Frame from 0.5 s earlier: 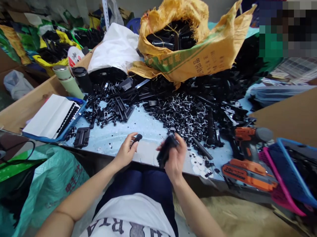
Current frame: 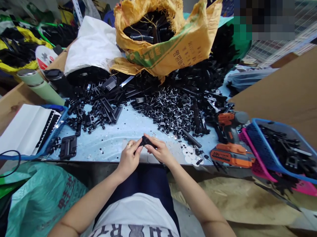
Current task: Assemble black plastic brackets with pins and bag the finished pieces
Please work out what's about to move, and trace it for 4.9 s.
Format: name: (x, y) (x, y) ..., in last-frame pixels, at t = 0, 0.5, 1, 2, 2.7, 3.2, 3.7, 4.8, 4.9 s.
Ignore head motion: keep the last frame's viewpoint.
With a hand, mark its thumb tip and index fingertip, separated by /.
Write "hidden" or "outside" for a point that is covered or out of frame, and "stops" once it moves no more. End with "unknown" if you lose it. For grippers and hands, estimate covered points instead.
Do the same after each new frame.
black plastic bracket housing: (148, 142) (140, 142) (148, 149) (143, 147) (135, 149) (149, 149) (149, 149) (146, 149) (146, 148)
short black plastic link: (142, 143) (134, 143) (138, 161) (137, 161) (139, 159) (140, 157) (140, 157) (138, 156) (137, 155)
long black plastic lever: hidden hidden (200, 114) (156, 157) (152, 155) (161, 155) stops
left hand: (141, 147)/(144, 139) (134, 144)/(133, 137) (142, 148)/(147, 145) (146, 148)/(148, 145) (150, 159)/(147, 150) (157, 122)/(157, 122) (163, 140)/(165, 132) (133, 147)/(138, 144) (132, 147)/(137, 144)
right hand: (145, 147)/(142, 135) (143, 143)/(140, 133) (201, 123)/(202, 120) (159, 161)/(161, 157) (155, 156)/(157, 153) (167, 137)/(166, 135) (173, 133)/(174, 127) (161, 145)/(160, 141) (160, 147)/(158, 144)

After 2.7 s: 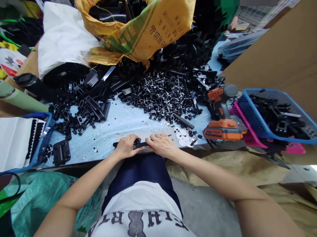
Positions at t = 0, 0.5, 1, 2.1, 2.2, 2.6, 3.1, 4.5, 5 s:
black plastic bracket housing: (125, 143) (139, 140) (139, 140) (137, 141) (137, 140) (141, 140) (137, 141) (119, 119) (123, 115)
long black plastic lever: (144, 145) (154, 143) (154, 143) (154, 143) (154, 143) (158, 141) (156, 142) hidden hidden
left hand: (142, 149)/(139, 141) (146, 112)/(146, 112) (153, 128)/(153, 120) (124, 141)/(129, 137) (123, 141)/(129, 137) (140, 148)/(142, 137) (147, 146)/(145, 137) (139, 126)/(134, 116) (124, 150)/(121, 140)
right hand: (147, 146)/(149, 142) (157, 125)/(157, 123) (161, 120)/(162, 114) (152, 133)/(150, 130) (150, 136)/(148, 134) (150, 145)/(146, 138) (151, 145)/(147, 136) unknown

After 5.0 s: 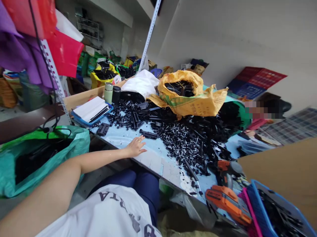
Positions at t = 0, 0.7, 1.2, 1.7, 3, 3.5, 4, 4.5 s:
black plastic bracket housing: hidden (137, 115) (146, 121) (156, 149) (163, 142) (155, 153) (154, 152) (155, 154)
short black plastic link: hidden (115, 115) (130, 117) (147, 144) (159, 142) (146, 150) (145, 154) (146, 163)
left hand: (145, 151)/(145, 145) (120, 119)/(118, 119) (131, 119)/(130, 118) (146, 146)/(147, 145) (158, 144)/(161, 142) (146, 148)/(144, 144) (144, 150)/(144, 144) (147, 154)/(154, 154)

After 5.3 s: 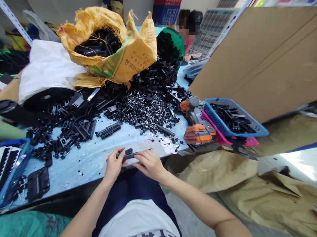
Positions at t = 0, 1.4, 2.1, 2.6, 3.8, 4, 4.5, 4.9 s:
black plastic bracket housing: (124, 153) (118, 159) (131, 154) (131, 154) (125, 155) stops
long black plastic lever: (136, 155) (139, 160) (147, 157) stops
left hand: (127, 151)/(127, 149) (136, 166)/(133, 157) (140, 136)/(142, 136) (112, 145)/(114, 145) (113, 156)/(117, 150) (114, 156)/(118, 150) (115, 156)/(116, 151) (123, 163)/(120, 168)
right hand: (134, 165)/(134, 161) (140, 163)/(143, 159) (158, 140)/(156, 132) (150, 141)/(149, 139) (139, 156)/(135, 152) (140, 159)/(136, 151) (139, 161)/(135, 151) (116, 160)/(111, 154)

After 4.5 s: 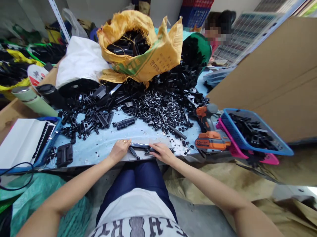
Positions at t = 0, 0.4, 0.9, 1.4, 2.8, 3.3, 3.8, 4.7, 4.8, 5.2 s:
black plastic bracket housing: (140, 146) (139, 146) (140, 146) (145, 143) (138, 152) (148, 188) (131, 131) (124, 127) stops
long black plastic lever: (158, 151) (158, 151) (158, 151) (155, 148) (151, 155) hidden hidden hidden hidden hidden
black plastic bracket housing: hidden hidden hidden hidden hidden hidden (135, 109) (125, 129) (132, 134) (146, 143)
left hand: (130, 144)/(131, 140) (135, 152)/(131, 156) (132, 153)/(130, 157) (143, 151)/(144, 143) (139, 148)/(132, 152) (138, 197)/(149, 180) (134, 135)/(133, 126) (89, 114)/(84, 115) (90, 115)/(86, 116) (101, 115)/(98, 112)
right hand: (151, 153)/(148, 144) (130, 147)/(126, 142) (130, 149)/(127, 143) (155, 153)/(162, 150) (152, 163)/(160, 155) (155, 175)/(141, 167) (137, 111)/(136, 108) (127, 132)/(119, 132) (131, 146)/(125, 148) (147, 146)/(144, 142)

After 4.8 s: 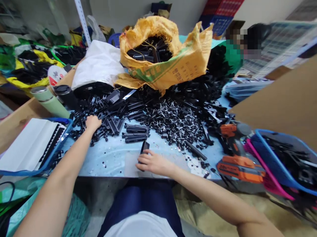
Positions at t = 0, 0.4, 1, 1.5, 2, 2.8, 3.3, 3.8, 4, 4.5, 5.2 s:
black plastic bracket housing: (145, 149) (159, 160) (160, 169) (164, 158) (165, 165) (160, 161) (156, 167) (145, 162) (141, 163) (142, 164) (156, 162)
short black plastic link: hidden (108, 122) (145, 154) (148, 164) (158, 168) (158, 164) hidden hidden hidden hidden (148, 171)
long black plastic lever: hidden hidden hidden hidden hidden hidden hidden (180, 157) (171, 167) (165, 174) (171, 171)
left hand: (101, 120)/(96, 121) (114, 124)/(110, 119) (147, 159)/(148, 152) (150, 167)/(149, 158) (161, 170)/(163, 160) (159, 164)/(160, 153) (152, 167)/(157, 160) (151, 166)/(153, 159) (154, 166)/(156, 161) (158, 171)/(158, 162) (163, 146)/(164, 141)
right hand: (144, 164)/(136, 165) (161, 165)/(157, 159) (160, 175)/(153, 168) (164, 161)/(168, 150) (163, 172)/(160, 155) (163, 167)/(160, 150) (193, 132)/(192, 127) (185, 150)/(183, 149) (171, 168)/(170, 164) (167, 178)/(168, 172) (172, 175)/(174, 170)

